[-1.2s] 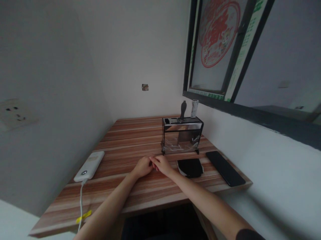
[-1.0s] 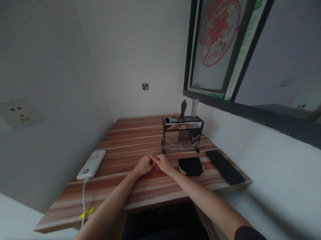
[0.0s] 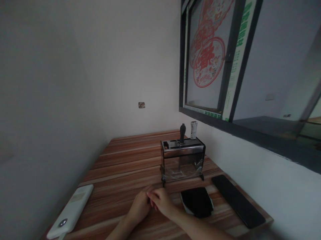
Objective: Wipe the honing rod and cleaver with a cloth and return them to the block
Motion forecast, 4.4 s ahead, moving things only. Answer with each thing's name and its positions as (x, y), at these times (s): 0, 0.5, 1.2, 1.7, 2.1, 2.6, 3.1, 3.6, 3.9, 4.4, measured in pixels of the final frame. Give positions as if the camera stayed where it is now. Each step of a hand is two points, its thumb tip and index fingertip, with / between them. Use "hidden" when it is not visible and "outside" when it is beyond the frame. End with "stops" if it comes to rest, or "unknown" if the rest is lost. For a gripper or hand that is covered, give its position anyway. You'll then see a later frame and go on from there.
left hand: (150, 199)/(156, 200) (150, 199)/(154, 200) (149, 200)/(155, 200) (150, 196)/(155, 197) (152, 193)/(154, 202) (156, 192)/(153, 189) (157, 190)/(154, 193) (157, 190)/(154, 192) (157, 190)/(154, 192) (157, 191)/(155, 189)
right hand: (148, 192)/(152, 207) (148, 191)/(152, 206) (148, 192)/(152, 206) (148, 192)/(153, 206) (150, 188)/(153, 202) (149, 185)/(152, 198) (150, 184)/(153, 198) (149, 185)/(153, 198) stops

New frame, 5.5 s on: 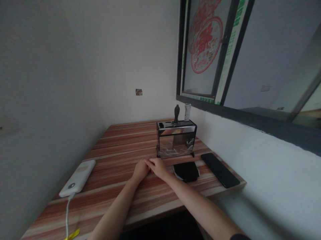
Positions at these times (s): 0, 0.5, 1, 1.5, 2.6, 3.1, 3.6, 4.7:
right hand: (144, 160)/(149, 170) (145, 160)/(149, 170) (144, 161)/(149, 170) (144, 161)/(149, 170) (167, 189)/(170, 194) (226, 170)/(236, 174) (217, 174)/(229, 175) (224, 172)/(227, 178)

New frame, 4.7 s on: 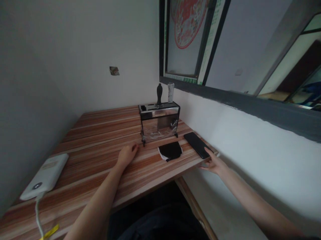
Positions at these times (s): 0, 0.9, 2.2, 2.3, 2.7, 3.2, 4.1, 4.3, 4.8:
right hand: (203, 146)/(204, 151) (205, 145)/(206, 151) (216, 164)/(211, 156) (216, 164)/(211, 156) (214, 163)/(209, 154) (210, 157)/(206, 149) (202, 151)/(200, 144) (203, 151)/(202, 143) (205, 151)/(203, 144)

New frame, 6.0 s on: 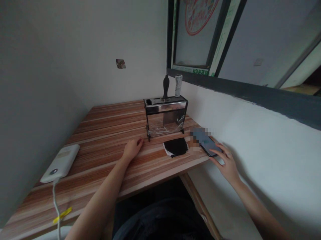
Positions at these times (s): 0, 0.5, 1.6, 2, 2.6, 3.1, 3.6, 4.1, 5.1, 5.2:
right hand: (211, 157)/(210, 150) (211, 156)/(208, 151) (211, 157)/(209, 150) (213, 148)/(209, 143) (213, 146)/(207, 144) (209, 138)/(207, 135) (214, 145)/(211, 141) (219, 146)/(215, 142) (224, 153)/(219, 151) (224, 154)/(219, 151)

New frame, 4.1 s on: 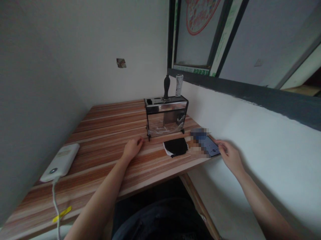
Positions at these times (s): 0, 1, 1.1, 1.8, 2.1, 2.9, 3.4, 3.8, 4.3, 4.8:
left hand: (142, 141)/(144, 142) (142, 141)/(144, 142) (142, 141)/(144, 142) (142, 141)/(144, 142) (142, 141)/(144, 142) (142, 137)/(145, 138) (147, 130)/(145, 123) (151, 123)/(142, 112) (155, 122)/(148, 107) (153, 119)/(149, 109)
right hand: (219, 146)/(215, 142) (224, 154)/(219, 151) (224, 154)/(219, 151) (224, 153)/(220, 153) (213, 159)/(208, 158) (191, 146)/(187, 144) (188, 127)/(189, 122) (187, 116)/(191, 108) (184, 117)/(180, 110) (184, 117)/(180, 110)

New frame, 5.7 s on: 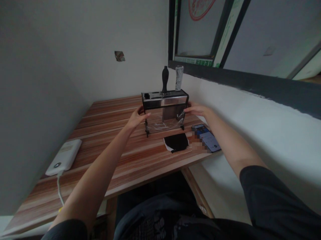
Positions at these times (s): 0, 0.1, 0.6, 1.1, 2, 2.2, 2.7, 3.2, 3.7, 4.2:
black and steel knife block holding a honing rod and cleaver: (165, 112) (164, 111) (144, 109) (121, 114) (96, 123) stops
left hand: (151, 114)/(148, 106) (150, 113)/(147, 106) (127, 112)/(127, 108) (100, 119)/(103, 113) (75, 128)/(80, 122) (74, 129)/(80, 122) (76, 130)/(79, 123) (77, 130)/(78, 122) (76, 130)/(76, 122) (38, 115)/(25, 105)
right hand: (184, 112)/(180, 103) (183, 111)/(178, 103) (166, 108)/(161, 97) (142, 114)/(138, 103) (118, 120)/(116, 109) (118, 121)/(116, 109) (117, 121)/(115, 110) (117, 121)/(117, 108) (116, 121)/(116, 108) (118, 116)/(119, 105)

